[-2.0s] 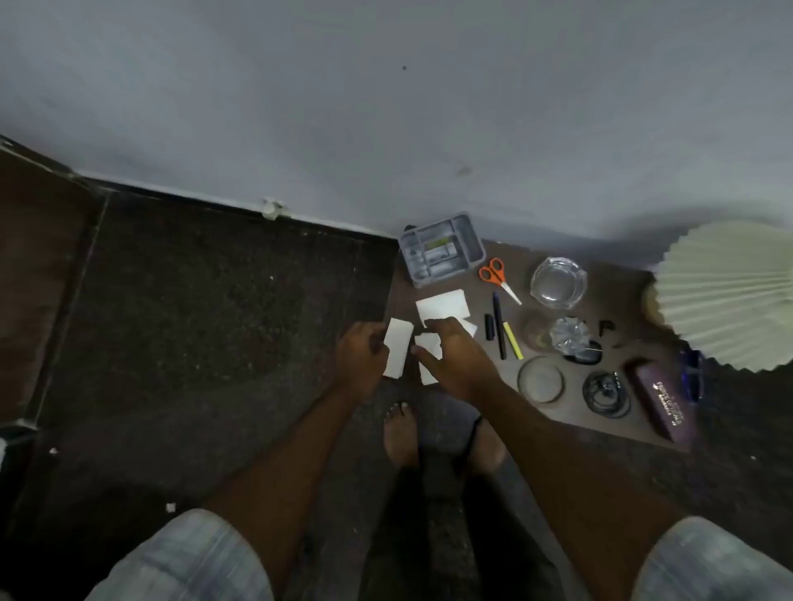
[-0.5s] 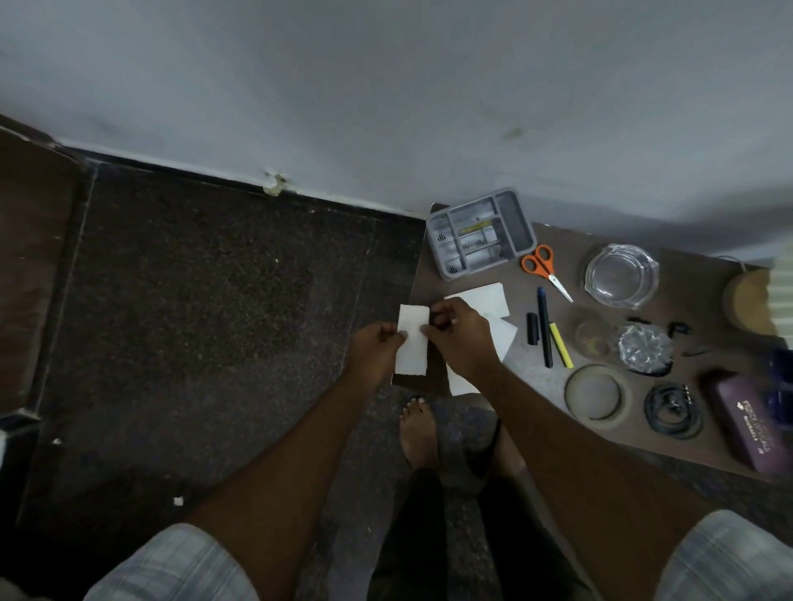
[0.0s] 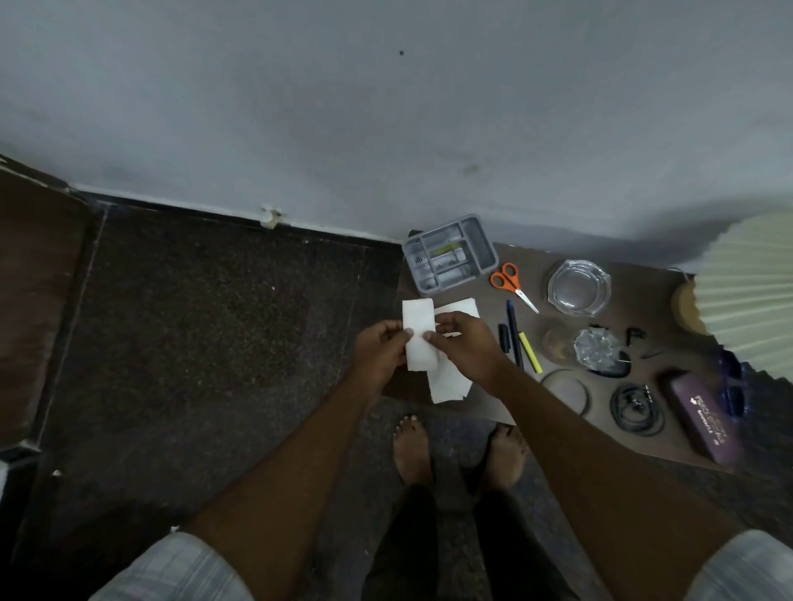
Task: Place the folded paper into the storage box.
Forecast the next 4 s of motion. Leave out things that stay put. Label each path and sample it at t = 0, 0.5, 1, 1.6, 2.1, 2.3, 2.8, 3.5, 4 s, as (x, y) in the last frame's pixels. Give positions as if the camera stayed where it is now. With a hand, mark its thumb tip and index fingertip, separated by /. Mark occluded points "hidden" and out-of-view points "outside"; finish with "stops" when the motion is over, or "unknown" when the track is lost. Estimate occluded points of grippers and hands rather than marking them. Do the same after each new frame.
narrow folded white paper: (420, 335) (448, 312) (450, 237) (441, 219) (435, 225) (440, 232) (448, 227) stops
left hand: (411, 333)/(411, 329) (436, 313)/(437, 306) (435, 244)/(434, 240) (427, 230)/(424, 225) (422, 233)/(419, 225) (418, 238)/(420, 230) (412, 251)/(416, 243) (428, 335)/(427, 327) (428, 336)/(417, 320)
right hand: (426, 331)/(435, 319) (458, 303)/(458, 302) (464, 236)/(470, 238) (455, 215)/(459, 216) (452, 227)/(454, 226) (456, 232)/(448, 219) (471, 230)/(461, 197) (485, 292)/(489, 276) (473, 309)/(478, 309)

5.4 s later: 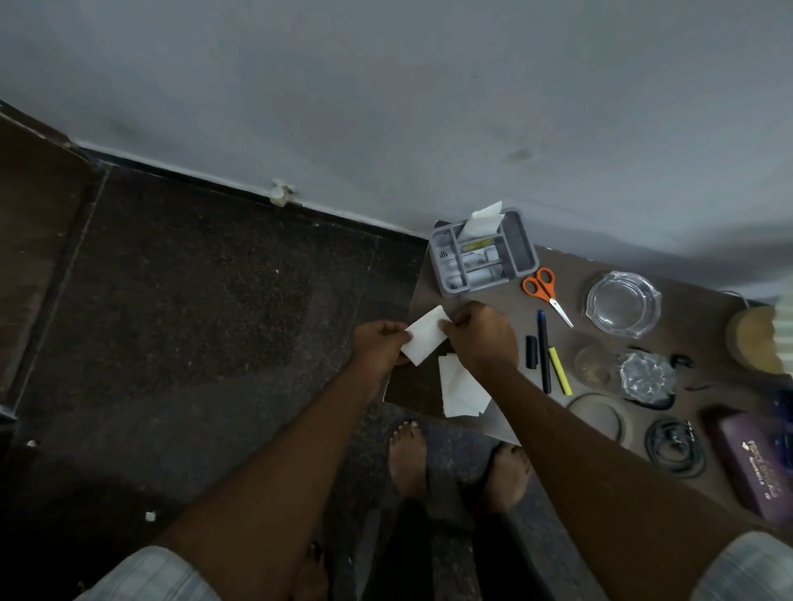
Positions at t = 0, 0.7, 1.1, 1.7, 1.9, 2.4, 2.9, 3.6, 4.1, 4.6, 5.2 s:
short folded white paper: (426, 335) (468, 316) (496, 237) (481, 240) (476, 243) (477, 250) (478, 250) (480, 244) stops
long folded white paper: (475, 388) (475, 388) (475, 388) (475, 388) (475, 388) (475, 388) (475, 388) (475, 388) (487, 376) stops
left hand: (410, 337)/(409, 334) (451, 327)/(451, 320) (490, 245)/(485, 235) (479, 240)/(475, 229) (472, 240)/(468, 226) (468, 249)/(467, 238) (463, 261)/(463, 250) (469, 358)/(473, 349) (479, 385)/(475, 360) (480, 382)/(474, 359) (478, 377)/(473, 356)
right hand: (444, 321)/(456, 322) (483, 318)/(491, 323) (514, 236)/(517, 231) (496, 242)/(501, 236) (492, 245)/(500, 241) (495, 244)/(493, 234) (495, 253)/(495, 237) (513, 326)/(520, 307) (498, 390)/(512, 374) (488, 375)/(503, 382) (496, 374)/(501, 366)

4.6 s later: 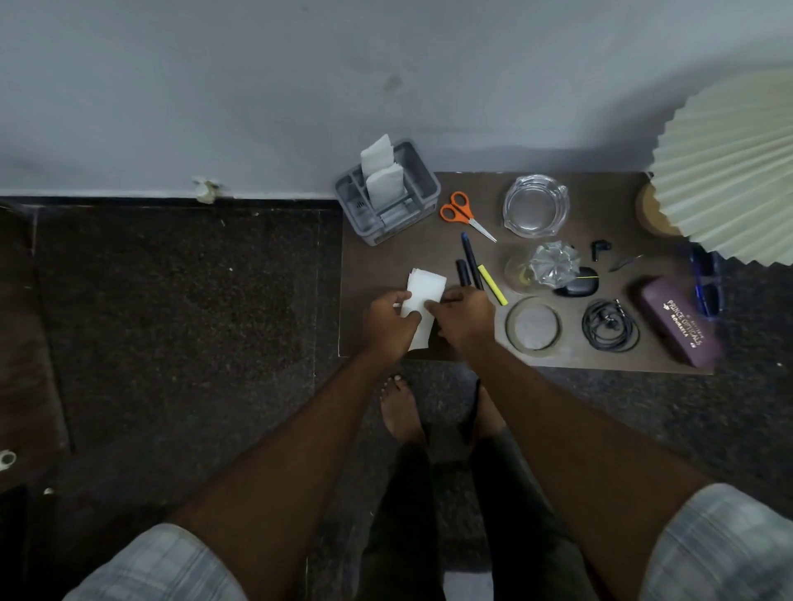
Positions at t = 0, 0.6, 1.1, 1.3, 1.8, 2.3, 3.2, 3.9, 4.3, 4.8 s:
long folded white paper: (423, 305) (424, 303) (422, 284) (421, 272) (425, 211) (439, 143) (426, 147) (417, 158) stops
left hand: (416, 312)/(408, 294) (413, 308)/(407, 291) (412, 273)/(409, 272) (411, 267)/(409, 264) (415, 200)/(412, 196) (403, 149)/(411, 135) (403, 161)/(406, 144) (400, 171)/(406, 151) (395, 181)/(400, 159) (387, 311)/(387, 296)
right hand: (423, 305)/(436, 307) (431, 302)/(436, 294) (432, 280)/(429, 279) (430, 265)/(427, 265) (426, 190)/(431, 188) (442, 124)/(449, 133) (433, 150)/(421, 146) (439, 163)/(432, 149) (438, 173)/(437, 157) (442, 258)/(435, 249)

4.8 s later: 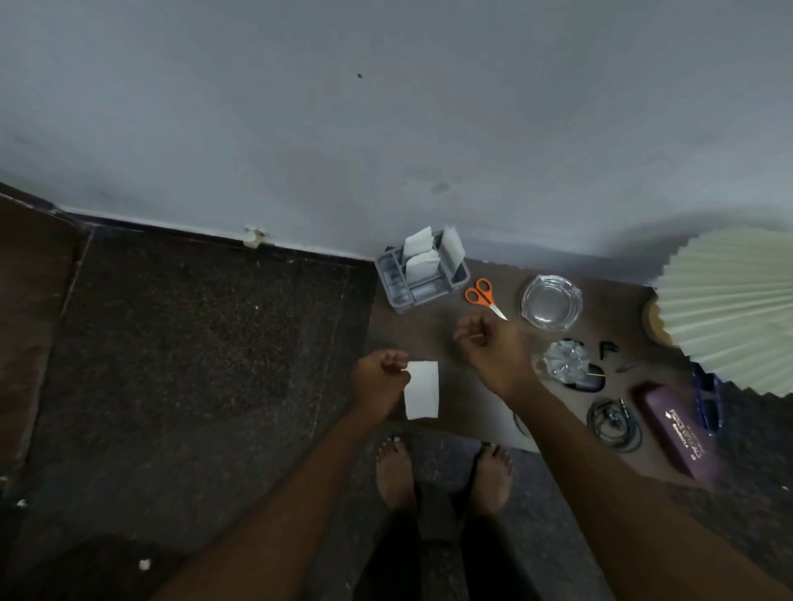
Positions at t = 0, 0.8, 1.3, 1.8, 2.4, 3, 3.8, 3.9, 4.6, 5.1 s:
folded white paper with uneven edges: (421, 389) (421, 387) (416, 384) (396, 371) (380, 367) (381, 366) (382, 361) (385, 357) (399, 276) (394, 264)
left hand: (406, 379)/(408, 364) (408, 395)/(411, 373) (396, 387)/(395, 367) (371, 376)/(367, 358) (363, 361)/(361, 353) (373, 354)/(366, 347) (378, 350)/(376, 346) (382, 344)/(380, 340) (383, 284)/(386, 262) (378, 275)/(380, 253)
right hand: (464, 340)/(460, 331) (425, 389)/(431, 377) (427, 374)/(433, 366) (409, 358)/(411, 355) (389, 352)/(390, 346) (388, 354)/(394, 352) (386, 351)/(388, 345) (389, 345)/(393, 343) (401, 283)/(399, 273) (399, 285)/(388, 254)

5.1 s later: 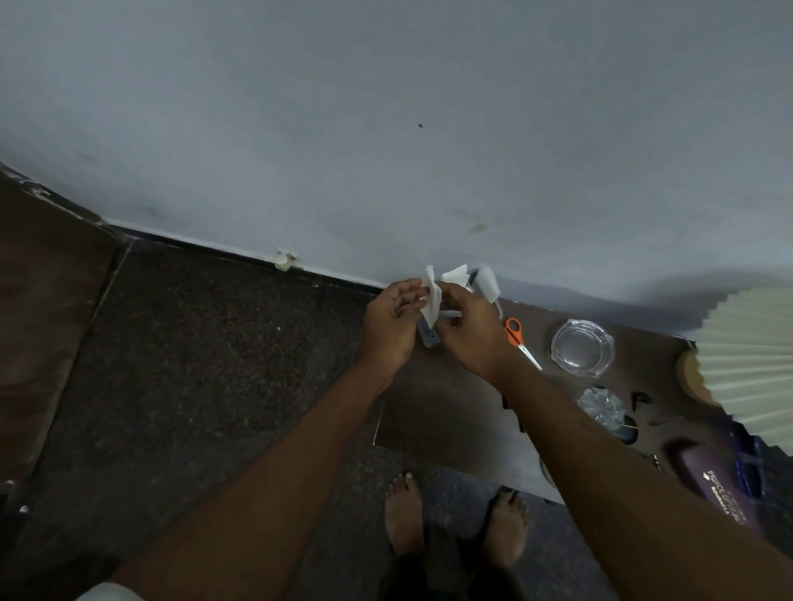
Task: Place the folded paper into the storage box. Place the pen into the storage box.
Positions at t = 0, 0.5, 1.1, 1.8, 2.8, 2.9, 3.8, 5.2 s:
folded white paper with uneven edges: (431, 299) (423, 315) stops
yellow pen: hidden hidden hidden hidden (534, 411) (533, 411) (527, 404) (468, 316)
left hand: (417, 308)/(420, 287) (408, 322)/(414, 303) (410, 325)/(413, 307) (483, 378)/(494, 366) (527, 414)/(528, 389) (528, 411)/(528, 388) (516, 391)/(518, 387) (460, 343)/(466, 344)
right hand: (438, 319)/(429, 289) (430, 324)/(425, 294) (434, 322)/(436, 305) (499, 378)/(503, 364) (550, 437)/(552, 424) (551, 439)/(552, 423) (545, 434)/(547, 425) (481, 313)/(481, 305)

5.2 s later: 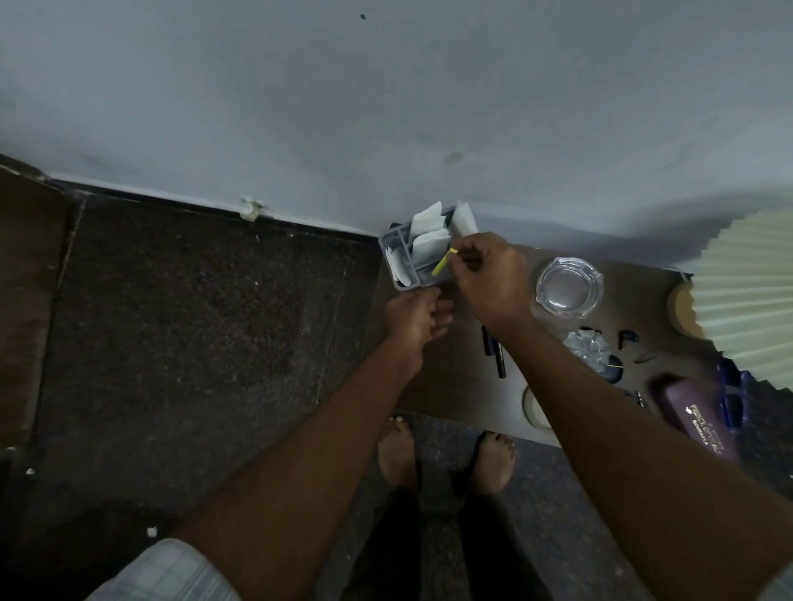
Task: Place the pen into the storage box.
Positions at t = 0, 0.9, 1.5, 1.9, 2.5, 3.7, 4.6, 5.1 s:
dark blue pen: (499, 356) (499, 356) (499, 356) (503, 323) (509, 323) (525, 385) (497, 356) (454, 288)
dark pen cap: (487, 342) (487, 342) (487, 342) (493, 331) (490, 327) (504, 338) (477, 311) (445, 251)
left hand: (436, 292)/(442, 291) (420, 312)/(424, 306) (475, 344)/(479, 341) (497, 333)/(483, 342) (494, 326)/(478, 332) (501, 349)/(504, 335) (473, 316)/(478, 308) (422, 264)/(420, 253)
right hand: (456, 257)/(456, 248) (458, 272)/(460, 271) (500, 346)/(503, 338) (499, 338)/(495, 331) (508, 335)/(507, 334) (523, 329)/(494, 360) (481, 301)/(476, 321) (444, 269)/(445, 258)

